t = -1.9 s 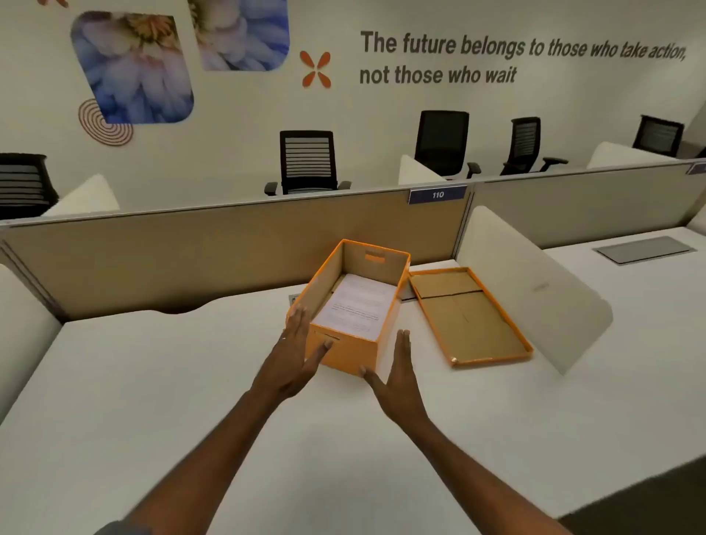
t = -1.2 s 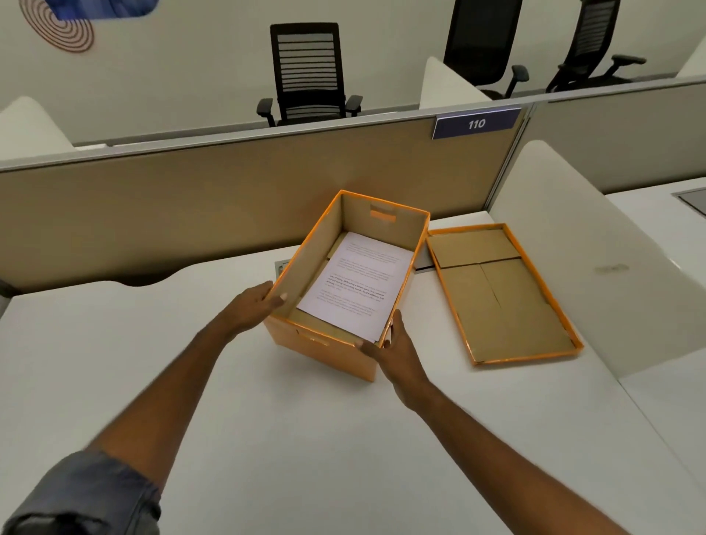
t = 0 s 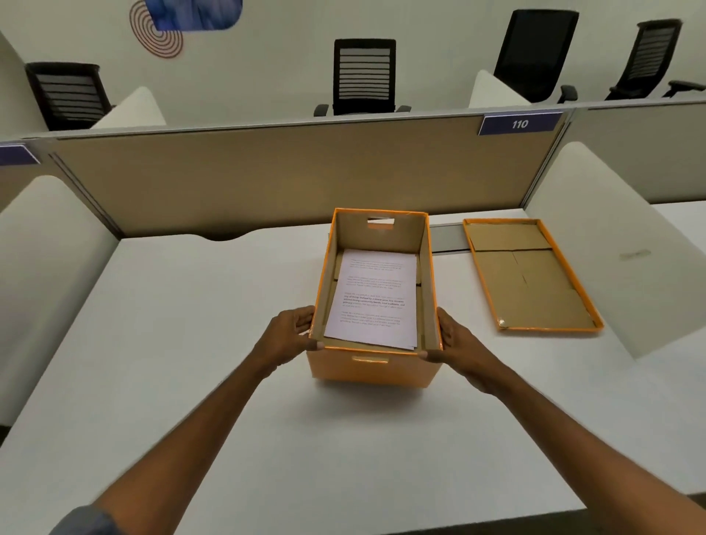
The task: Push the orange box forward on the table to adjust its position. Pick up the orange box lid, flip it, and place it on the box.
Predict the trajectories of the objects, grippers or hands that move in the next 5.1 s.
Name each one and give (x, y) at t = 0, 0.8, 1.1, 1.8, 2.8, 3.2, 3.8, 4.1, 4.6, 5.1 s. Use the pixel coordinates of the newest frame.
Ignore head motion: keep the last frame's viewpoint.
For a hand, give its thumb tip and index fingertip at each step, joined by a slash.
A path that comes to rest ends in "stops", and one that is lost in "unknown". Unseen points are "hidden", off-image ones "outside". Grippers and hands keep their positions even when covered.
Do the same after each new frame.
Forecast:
orange cardboard box: (376, 300) (346, 335) stops
orange box lid: (529, 275) (529, 275) (529, 275) (529, 275) (529, 275) (534, 288) (535, 291) (537, 278) (533, 258) (454, 253)
left hand: (323, 353)/(323, 315) (320, 400)/(294, 360) (410, 399)/(393, 352) (558, 327)/(544, 292) (538, 347)/(517, 325) (520, 325)/(487, 316) (525, 353)/(501, 327) (531, 355)/(499, 316) (487, 344)/(456, 298) (466, 345)/(516, 329)
right hand: (416, 360)/(418, 310) (419, 394)/(449, 345) (486, 402)/(514, 357) (607, 332)/(630, 299) (590, 354)/(595, 326) (587, 347)/(593, 320) (604, 349)/(595, 318) (607, 351)/(603, 316) (618, 348)/(613, 323) (561, 320)/(537, 308)

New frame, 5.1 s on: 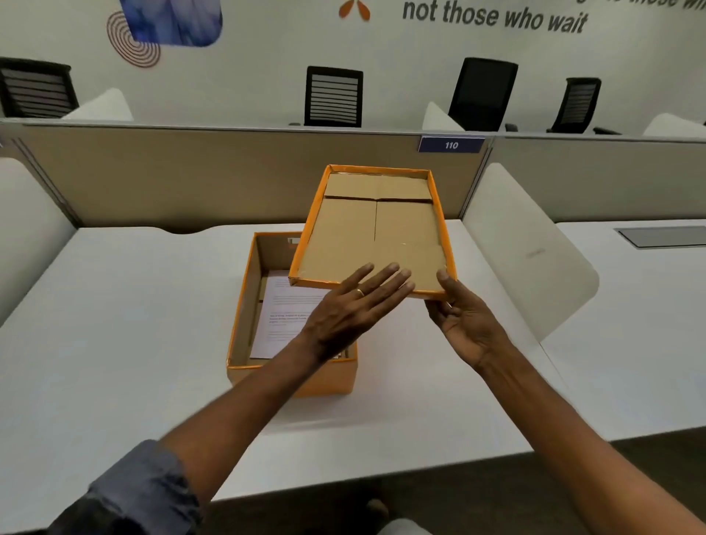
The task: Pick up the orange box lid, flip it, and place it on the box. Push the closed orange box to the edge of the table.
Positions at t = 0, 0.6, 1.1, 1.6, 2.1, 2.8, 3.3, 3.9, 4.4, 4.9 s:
orange box lid: (375, 232) (391, 197) (340, 245) (300, 286) (294, 288) (290, 291) (291, 291) (297, 296) (298, 310) (297, 310)
left hand: (370, 293)/(407, 279) (371, 240)/(342, 218) (278, 298)/(268, 296) (242, 347)/(231, 351) (232, 354)/(220, 345) (235, 350)/(221, 339) (250, 329)/(229, 304) (278, 310)/(254, 277) (302, 246)/(286, 223) (301, 247)/(281, 222)
right hand: (443, 276)/(433, 273) (386, 261)/(378, 268) (378, 288)/(384, 273) (340, 312)/(351, 294) (330, 319)/(342, 302) (333, 310)/(341, 302) (328, 308)/(347, 288) (322, 263)/(336, 268) (331, 228)/(333, 234) (336, 226)/(338, 225)

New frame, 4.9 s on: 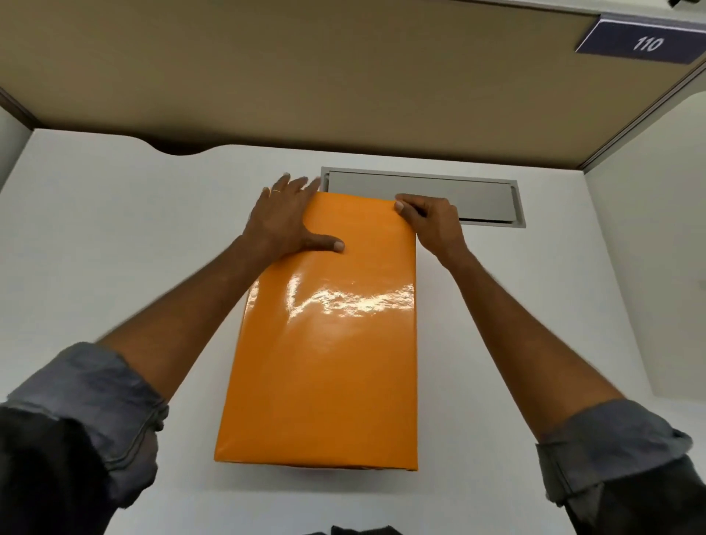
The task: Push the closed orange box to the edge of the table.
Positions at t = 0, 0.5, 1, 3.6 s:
orange box lid: (328, 323) (329, 328) (328, 335) outside
left hand: (344, 244)/(313, 181) (262, 405)/(240, 355) (250, 429)/(237, 380) outside
right hand: (403, 204)/(405, 195) (400, 438)/(419, 390) (391, 450)/(398, 413) outside

